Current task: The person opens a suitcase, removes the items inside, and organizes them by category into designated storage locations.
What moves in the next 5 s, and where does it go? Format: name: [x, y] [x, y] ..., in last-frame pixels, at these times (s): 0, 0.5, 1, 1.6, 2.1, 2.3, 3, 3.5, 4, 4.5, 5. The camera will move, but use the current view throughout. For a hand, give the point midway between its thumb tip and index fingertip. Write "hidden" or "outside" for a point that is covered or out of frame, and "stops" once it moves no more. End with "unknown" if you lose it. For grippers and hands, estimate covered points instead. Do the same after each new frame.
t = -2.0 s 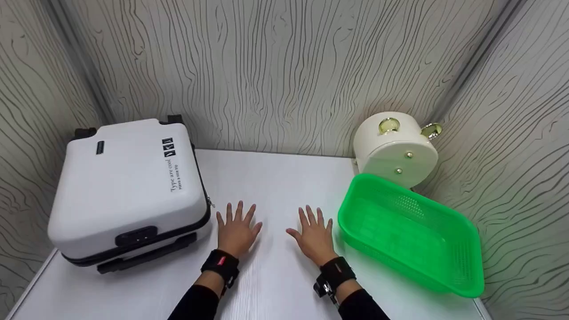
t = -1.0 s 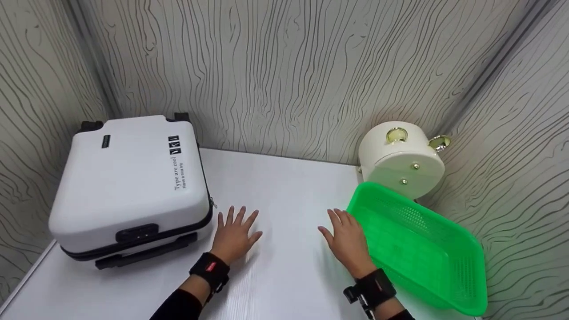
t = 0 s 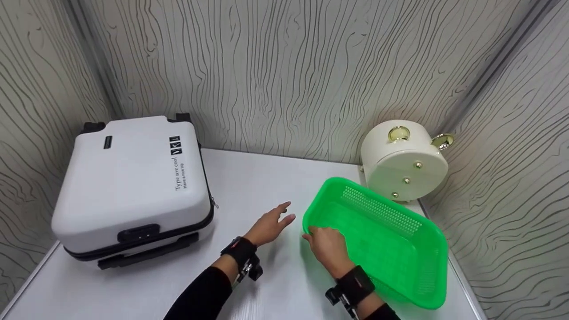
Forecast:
green plastic basket: [377, 241] [359, 238] [347, 239] [334, 238] [331, 232] [324, 226] [307, 216] [309, 213] [319, 207] [331, 192] [332, 184]
left hand: [300, 217] [303, 215] [294, 210] [281, 199] [278, 204] [282, 215] [281, 247] [276, 249] [288, 238] [304, 221] [304, 214]
right hand: [314, 244] [298, 243] [347, 215] [387, 230] [387, 234] [381, 235] [358, 238] [358, 247] [368, 244] [380, 231] [377, 222]

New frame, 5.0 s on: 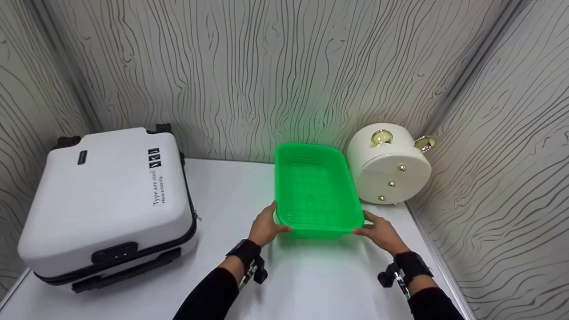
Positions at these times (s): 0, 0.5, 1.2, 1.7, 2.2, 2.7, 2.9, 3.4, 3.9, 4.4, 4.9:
small white wheeled suitcase: [109, 204] [109, 204] [109, 204] [112, 207] [132, 213] [142, 214] [142, 213] [144, 213] [148, 212] [178, 204] [203, 197]
left hand: [290, 222] [280, 224] [190, 215] [189, 222] [212, 228] [211, 224] [185, 229] [100, 249] [105, 247] [136, 232] [161, 216]
right hand: [363, 227] [364, 227] [366, 232] [356, 231] [304, 219] [232, 218] [224, 217] [221, 217] [226, 218] [248, 220] [266, 227]

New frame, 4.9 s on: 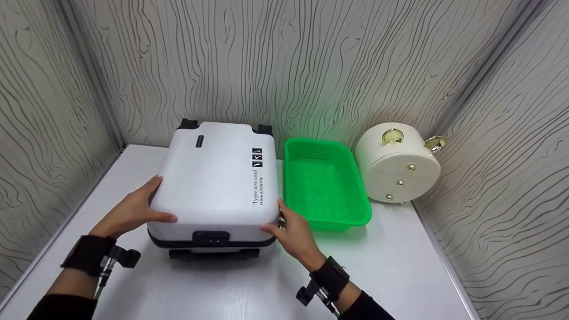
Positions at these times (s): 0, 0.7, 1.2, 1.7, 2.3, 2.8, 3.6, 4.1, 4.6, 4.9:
left hand: [175, 204] [242, 209] [268, 223] [268, 223] [267, 223] [267, 223] [234, 248] [220, 261] [223, 257] [214, 258]
right hand: [277, 219] [301, 230] [293, 237] [301, 241] [285, 263] [252, 266] [268, 243] [283, 220] [282, 219] [278, 220]

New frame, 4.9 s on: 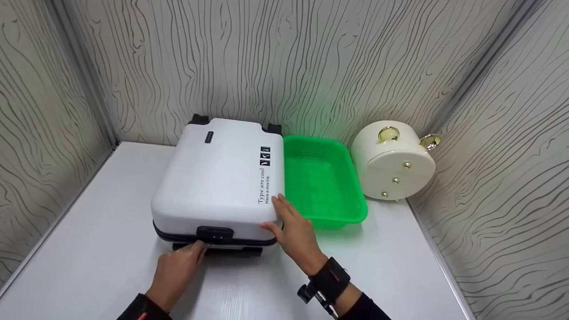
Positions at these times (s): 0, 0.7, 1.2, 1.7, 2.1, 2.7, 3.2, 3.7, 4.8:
small white wheeled suitcase: [221, 184] [221, 184] [221, 183] [221, 184] [221, 184] [221, 183] [219, 184] [213, 186] [208, 183]
left hand: [210, 256] [164, 251] [152, 235] [158, 216] [161, 209] [171, 204] [172, 212] [173, 228] [201, 228]
right hand: [275, 218] [274, 219] [274, 220] [274, 220] [274, 221] [274, 221] [276, 217] [278, 204] [285, 181]

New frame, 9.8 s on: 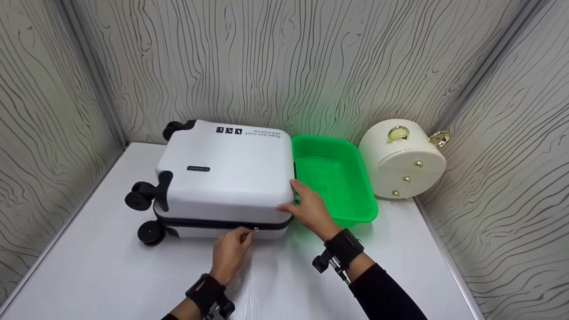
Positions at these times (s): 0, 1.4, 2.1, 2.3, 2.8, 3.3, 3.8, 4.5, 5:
small white wheeled suitcase: [225, 179] [223, 178] [223, 178] [223, 178] [224, 178] [225, 178] [218, 178] [211, 180] [211, 180]
left hand: [260, 241] [163, 233] [151, 219] [147, 217] [147, 187] [167, 198] [173, 214] [184, 222] [178, 204]
right hand: [292, 201] [292, 201] [292, 202] [291, 203] [291, 203] [293, 199] [295, 184] [292, 179] [283, 186]

